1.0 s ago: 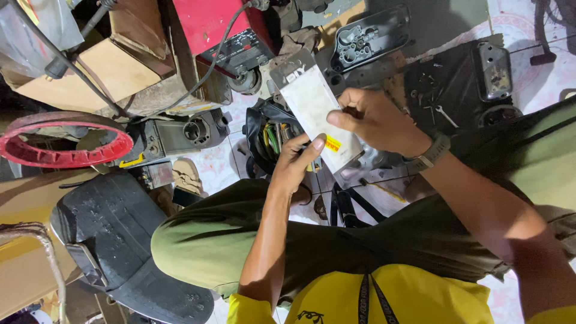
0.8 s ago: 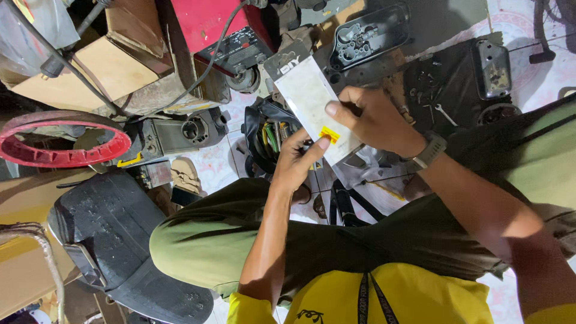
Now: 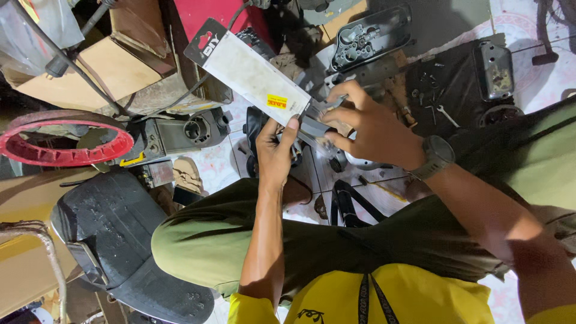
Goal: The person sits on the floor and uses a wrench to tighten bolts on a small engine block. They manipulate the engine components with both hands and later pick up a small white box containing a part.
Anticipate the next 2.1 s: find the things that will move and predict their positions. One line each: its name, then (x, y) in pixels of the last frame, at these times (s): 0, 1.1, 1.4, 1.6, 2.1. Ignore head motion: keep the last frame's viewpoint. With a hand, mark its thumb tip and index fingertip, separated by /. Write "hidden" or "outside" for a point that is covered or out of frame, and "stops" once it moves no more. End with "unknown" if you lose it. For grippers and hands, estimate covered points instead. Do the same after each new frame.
white retail package with yellow sticker: (253, 76) (251, 71) (247, 75) (230, 79) (315, 79)
yellow and gray utility knife: (314, 127) (315, 129) (330, 123) (340, 117) (367, 66)
left hand: (295, 118)/(288, 101) (297, 122)/(292, 107) (294, 119)/(288, 103) (275, 117)/(269, 100) (342, 144)/(339, 124)
right hand: (330, 133)/(326, 122) (321, 142)/(324, 120) (337, 137)/(332, 119) (365, 127)/(355, 107) (349, 96)/(358, 81)

